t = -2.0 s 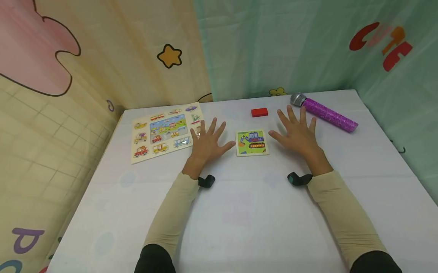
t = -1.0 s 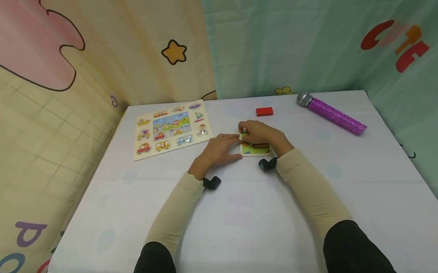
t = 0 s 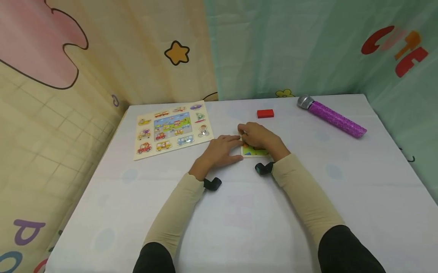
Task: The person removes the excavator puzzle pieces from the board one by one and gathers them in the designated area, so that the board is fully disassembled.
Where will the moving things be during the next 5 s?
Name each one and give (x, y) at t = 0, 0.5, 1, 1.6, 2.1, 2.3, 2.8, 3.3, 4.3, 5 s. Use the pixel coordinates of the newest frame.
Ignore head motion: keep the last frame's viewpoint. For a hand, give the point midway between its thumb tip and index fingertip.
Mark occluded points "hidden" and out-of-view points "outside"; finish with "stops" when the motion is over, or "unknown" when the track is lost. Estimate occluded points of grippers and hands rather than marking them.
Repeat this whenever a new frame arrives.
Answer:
green corner puzzle piece with excavator arm: hidden hidden (245, 136) (249, 136) (250, 136) (260, 133) (292, 135) stops
right hand: (241, 136) (240, 134) (244, 133) (245, 140) (248, 138) (261, 134) (293, 136) (293, 135) (249, 138) (249, 138)

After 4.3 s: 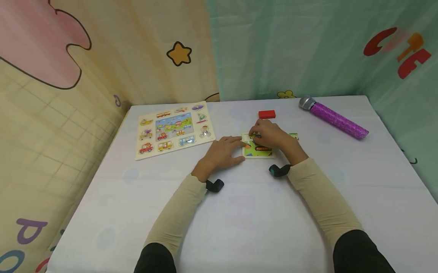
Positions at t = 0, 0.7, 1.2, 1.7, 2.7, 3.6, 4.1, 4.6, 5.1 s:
green edge puzzle piece with cab window: (257, 136) (257, 136) (257, 136) (257, 135) (286, 129) (309, 135) stops
right hand: (250, 138) (251, 138) (254, 138) (256, 137) (291, 125) (315, 132) (313, 128) (263, 136) (261, 137)

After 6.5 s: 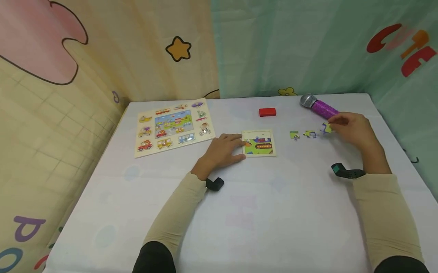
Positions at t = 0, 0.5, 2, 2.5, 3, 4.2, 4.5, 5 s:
green puzzle piece with orange bucket: (249, 143) (249, 143) (249, 143) (249, 143) (249, 144) (249, 142) (250, 141) (278, 130)
right hand: (328, 122) (330, 129) (322, 130) (256, 141) (250, 143) (250, 141) (250, 141) (280, 132)

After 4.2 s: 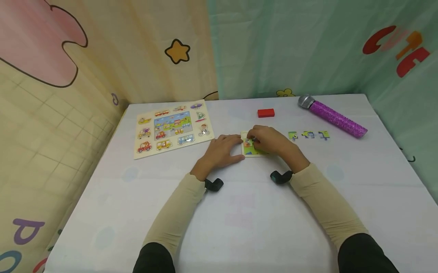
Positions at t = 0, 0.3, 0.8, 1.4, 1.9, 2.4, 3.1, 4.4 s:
green puzzle piece with orange bucket: (248, 143) (249, 142) (277, 131) (296, 145) stops
right hand: (249, 142) (249, 141) (279, 132) (301, 147) (301, 146) (301, 142) (257, 139) (256, 139)

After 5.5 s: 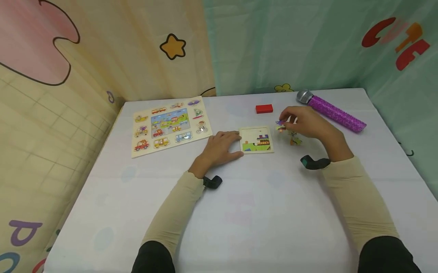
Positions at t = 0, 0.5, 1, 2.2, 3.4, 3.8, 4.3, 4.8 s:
purple and orange center puzzle piece: (281, 126) (311, 141) (312, 142) (312, 142) hidden hidden hidden hidden
right hand: (282, 124) (313, 137) (312, 140) (312, 140) (265, 139) stops

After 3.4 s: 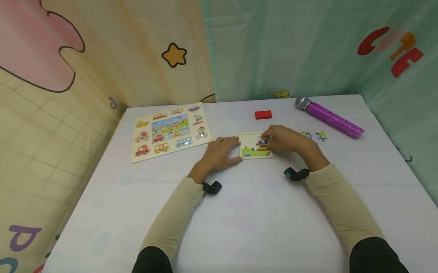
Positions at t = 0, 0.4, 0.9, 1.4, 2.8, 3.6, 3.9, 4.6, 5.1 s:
purple edge puzzle piece with track: (264, 143) (263, 144) (264, 144) (263, 143) (266, 138) (323, 144) stops
right hand: (264, 144) (261, 145) (262, 144) (262, 144) (269, 133) (328, 141) (328, 141) (327, 146) (312, 138)

